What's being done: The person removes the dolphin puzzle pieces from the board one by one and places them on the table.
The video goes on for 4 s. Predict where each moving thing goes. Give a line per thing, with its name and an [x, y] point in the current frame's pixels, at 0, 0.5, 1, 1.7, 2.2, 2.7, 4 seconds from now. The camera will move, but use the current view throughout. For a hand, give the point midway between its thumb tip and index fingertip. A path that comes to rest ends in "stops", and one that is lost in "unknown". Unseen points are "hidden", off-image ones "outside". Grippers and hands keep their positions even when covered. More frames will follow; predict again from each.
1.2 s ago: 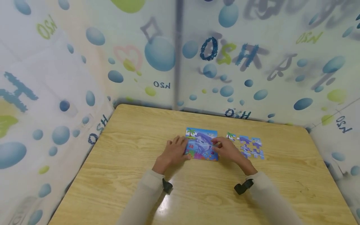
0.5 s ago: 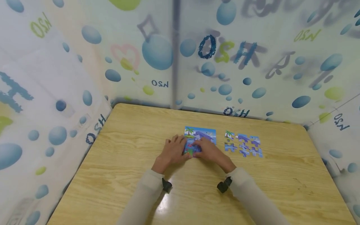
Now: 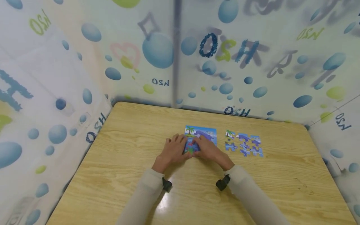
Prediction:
puzzle corner piece with green coral: [191, 149] [191, 149] [191, 148] [228, 160] [233, 161] [232, 161] hidden
right hand: [189, 150] [189, 149] [192, 145] [228, 156] [232, 157] [231, 157] [198, 150]

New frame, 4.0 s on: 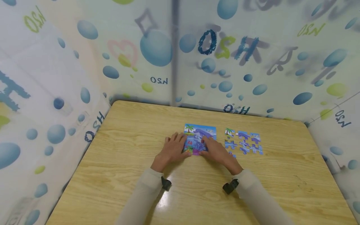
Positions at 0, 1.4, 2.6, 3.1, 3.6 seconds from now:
puzzle edge piece with pink coral: [199, 151] [232, 153] [244, 161] [245, 161] hidden
right hand: [197, 148] [234, 150] [245, 159] [240, 156] unknown

